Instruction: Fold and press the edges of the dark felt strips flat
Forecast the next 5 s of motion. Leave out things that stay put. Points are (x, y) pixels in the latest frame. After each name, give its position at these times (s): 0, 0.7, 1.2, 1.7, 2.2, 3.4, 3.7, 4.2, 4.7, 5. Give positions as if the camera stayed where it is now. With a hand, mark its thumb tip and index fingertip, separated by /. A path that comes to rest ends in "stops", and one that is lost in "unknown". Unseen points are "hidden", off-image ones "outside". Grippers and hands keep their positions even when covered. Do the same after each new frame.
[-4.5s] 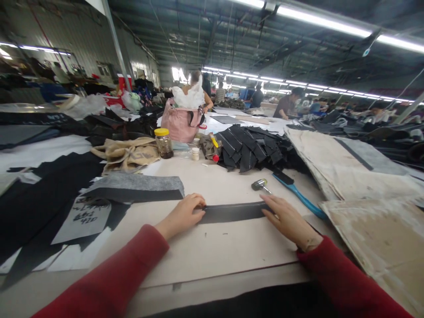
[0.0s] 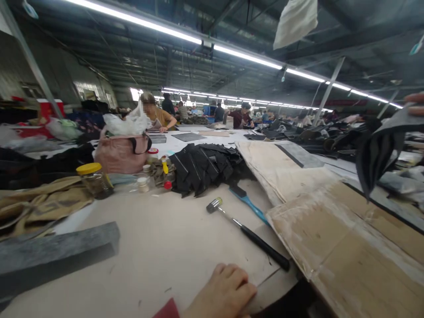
stack of grey-faced felt strips: hidden (154, 192) (164, 216) (171, 215) (169, 222) (167, 217) (166, 217) (166, 212) (166, 216) (166, 216)
black-handled hammer: (246, 231) (246, 231) (246, 231) (246, 231) hidden (236, 220) (242, 216) (251, 220) stops
grey-faced dark felt strip: hidden hidden hidden hidden hidden hidden hidden (175, 208) (168, 209) (94, 197)
left hand: outside/(255, 294) outside/(253, 309) (202, 252)/(202, 244) (182, 235)/(186, 237) (187, 240)/(189, 244) (189, 235)/(191, 238) (189, 233)/(191, 236) (196, 218)/(196, 220) (184, 210)/(185, 214) (62, 189)/(66, 196)

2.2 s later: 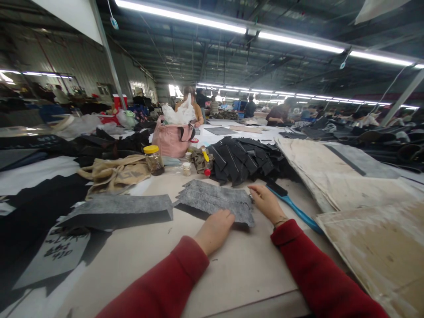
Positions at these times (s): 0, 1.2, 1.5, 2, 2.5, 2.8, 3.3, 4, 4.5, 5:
stack of grey-faced felt strips: (215, 202) (213, 198) stops
black-handled hammer: hidden (276, 215) (281, 213) (292, 220) stops
grey-faced dark felt strip: hidden hidden hidden (217, 192) (212, 191) (160, 170) (118, 132) (197, 242) (204, 242) (204, 242)
left hand: (229, 222)/(231, 226) (230, 218)/(232, 221) (230, 216)/(232, 219) (236, 205)/(236, 207) (227, 195)/(227, 199) (145, 160)/(146, 165) (122, 155)/(125, 155) (156, 208)/(160, 208) (165, 223)/(167, 222) (162, 219)/(166, 221)
right hand: (250, 191)/(246, 187) (254, 194)/(250, 190) (267, 202)/(263, 197) (246, 214)/(241, 214) (235, 209)/(235, 207) (235, 210)/(235, 204) (237, 211)/(236, 207) (229, 231)/(227, 232) (229, 234)/(233, 237) (204, 233)/(203, 234)

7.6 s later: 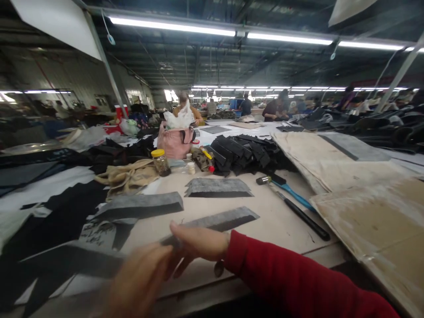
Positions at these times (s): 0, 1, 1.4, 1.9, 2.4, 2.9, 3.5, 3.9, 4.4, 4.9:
dark felt strip: (89, 259) (208, 217) (210, 221) (213, 226) (216, 225) (218, 225) (218, 223) (221, 223) (222, 224) (213, 220)
left hand: (160, 265)/(166, 252) (176, 229)/(180, 220) (176, 236)/(179, 222) (178, 237)/(181, 224) (178, 238)/(181, 223) (179, 236)/(181, 222) (178, 237)/(183, 218) (180, 237)/(186, 234) (193, 230)/(194, 233) (201, 229)/(207, 230)
right hand: (172, 222)/(155, 264) (243, 203)/(244, 209) (241, 207)/(243, 210) (242, 213)/(245, 214) (242, 215)/(245, 218) (243, 215)/(246, 219) (242, 216)/(246, 218) (253, 212)/(251, 211) (242, 216)/(232, 211) (241, 227)/(237, 212)

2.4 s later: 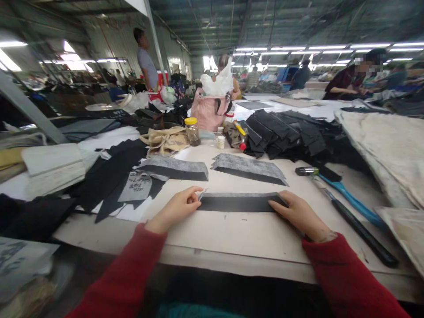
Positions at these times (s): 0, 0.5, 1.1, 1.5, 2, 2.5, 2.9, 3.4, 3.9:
left hand: (200, 203)/(204, 191) (201, 202)/(204, 190) (200, 203)/(207, 187) (202, 203)/(207, 202) (215, 201)/(215, 203) (223, 202)/(228, 205) (266, 203)/(271, 205) (276, 212)/(275, 207) (277, 211)/(276, 208)
right hand: (271, 201)/(272, 205) (272, 202)/(275, 207) (269, 203)/(274, 205) (284, 202)/(281, 200) (271, 203)/(259, 194) (267, 213)/(264, 197) (294, 203)/(286, 197) (292, 206)/(283, 203) (287, 207)/(287, 209)

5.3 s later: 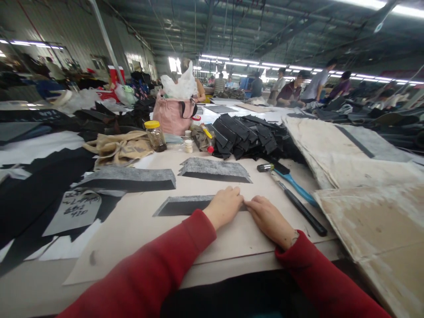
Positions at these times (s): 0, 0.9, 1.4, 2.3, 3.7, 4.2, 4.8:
grey-faced dark felt strip: (200, 200) (192, 199) (185, 201) (185, 200) (186, 198) (203, 199) (210, 199)
dark felt strip: (200, 206) (196, 204) (193, 205) (192, 205) (215, 207) (217, 207) (219, 205)
left hand: (243, 203)/(241, 203) (240, 203)/(235, 193) (240, 204)/(233, 195) (231, 195)/(232, 196) (226, 197)/(231, 200) (222, 199)/(228, 198) (219, 196)/(223, 197)
right hand: (250, 208)/(244, 208) (242, 196)/(245, 203) (238, 197)/(238, 198) (241, 196)/(239, 197) (245, 203)/(239, 203) (235, 204)/(234, 204) (233, 200)/(225, 198)

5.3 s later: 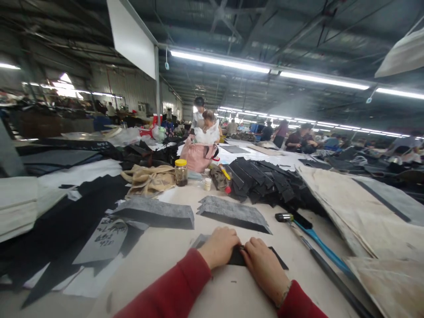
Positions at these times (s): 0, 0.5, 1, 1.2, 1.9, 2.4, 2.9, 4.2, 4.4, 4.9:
grey-faced dark felt strip: (240, 246) (237, 247) (231, 249) (226, 246) (223, 249) (219, 245) (227, 252) (232, 278) (236, 286) (241, 293)
dark felt strip: (238, 256) (235, 256) (228, 259) (223, 257) (220, 260) (218, 254) (218, 259) (226, 282) (231, 289) (236, 297)
left hand: (236, 247)/(241, 249) (227, 245)/(233, 246) (224, 248)/(230, 246) (216, 247)/(224, 242) (216, 249)/(220, 249) (205, 241)/(213, 237) (205, 244)/(210, 247) (205, 240)/(208, 237) (206, 235)/(209, 235) (206, 234)/(211, 234)
right hand: (245, 250)/(245, 255) (247, 250)/(235, 250) (234, 252)/(234, 257) (233, 252)/(232, 254) (226, 253)/(224, 257) (223, 251)/(215, 243) (222, 255)/(213, 256) (213, 242)/(210, 238) (215, 240)/(213, 236) (218, 238)/(213, 235)

